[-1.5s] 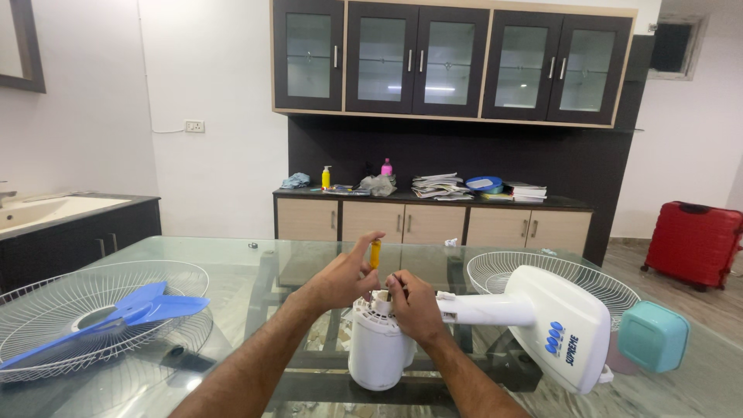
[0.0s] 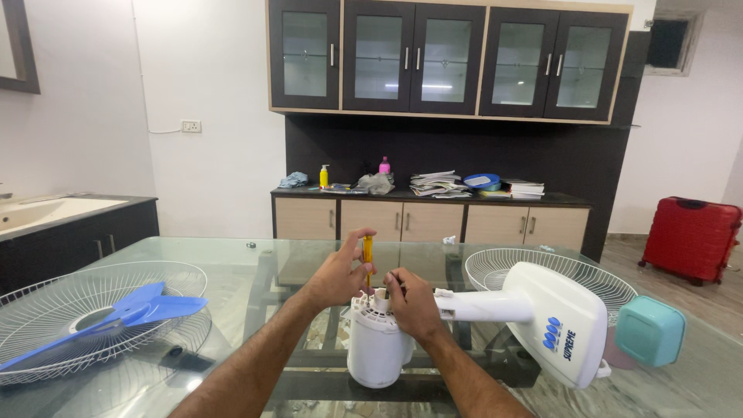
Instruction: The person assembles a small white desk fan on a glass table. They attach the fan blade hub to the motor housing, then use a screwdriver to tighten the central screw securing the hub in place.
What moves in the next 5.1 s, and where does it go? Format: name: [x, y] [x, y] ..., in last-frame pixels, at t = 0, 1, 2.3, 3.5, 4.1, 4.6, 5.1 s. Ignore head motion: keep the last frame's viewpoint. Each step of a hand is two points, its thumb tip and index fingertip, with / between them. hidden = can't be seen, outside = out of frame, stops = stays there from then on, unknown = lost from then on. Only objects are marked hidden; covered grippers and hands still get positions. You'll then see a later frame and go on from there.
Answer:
left hand: [369, 267]/[373, 231] [373, 268]/[381, 235] [374, 266]/[385, 233] [373, 257]/[376, 229] [375, 256]/[382, 235] [376, 255]/[382, 233] [363, 248]/[373, 236]

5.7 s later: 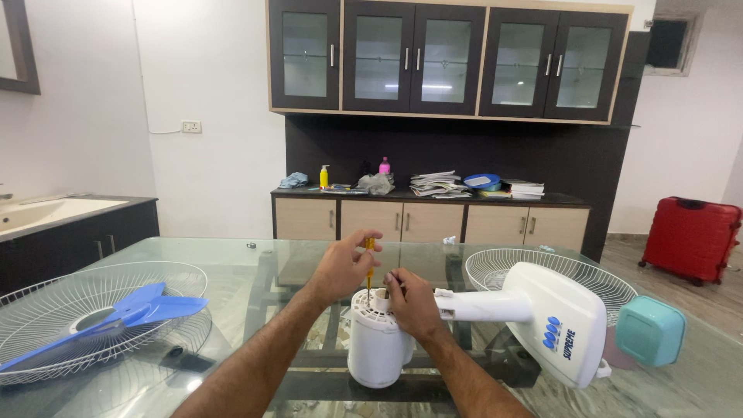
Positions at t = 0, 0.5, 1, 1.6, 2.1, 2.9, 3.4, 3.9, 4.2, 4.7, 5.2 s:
left hand: [371, 251]/[380, 234] [374, 255]/[383, 237] [370, 251]/[379, 235] [380, 255]/[383, 238] [373, 250]/[374, 235] [381, 258]/[382, 240] [365, 251]/[370, 237] [369, 251]/[365, 236] [362, 250]/[369, 237] [378, 253]/[379, 238] [380, 257]/[379, 240]

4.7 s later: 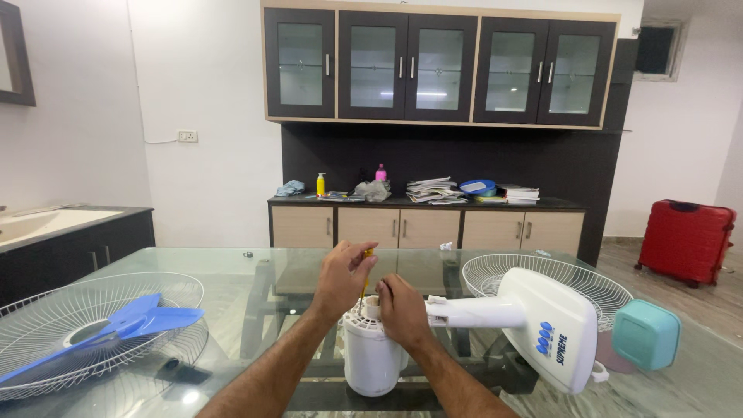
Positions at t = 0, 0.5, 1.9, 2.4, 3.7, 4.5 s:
yellow-handled screwdriver: [366, 273] [368, 264] hidden hidden hidden [366, 288]
left hand: [375, 259]/[375, 244] [377, 263]/[375, 246] [328, 225]/[341, 223] [377, 347]/[354, 302] [378, 340]/[355, 296] [382, 292]/[375, 297]

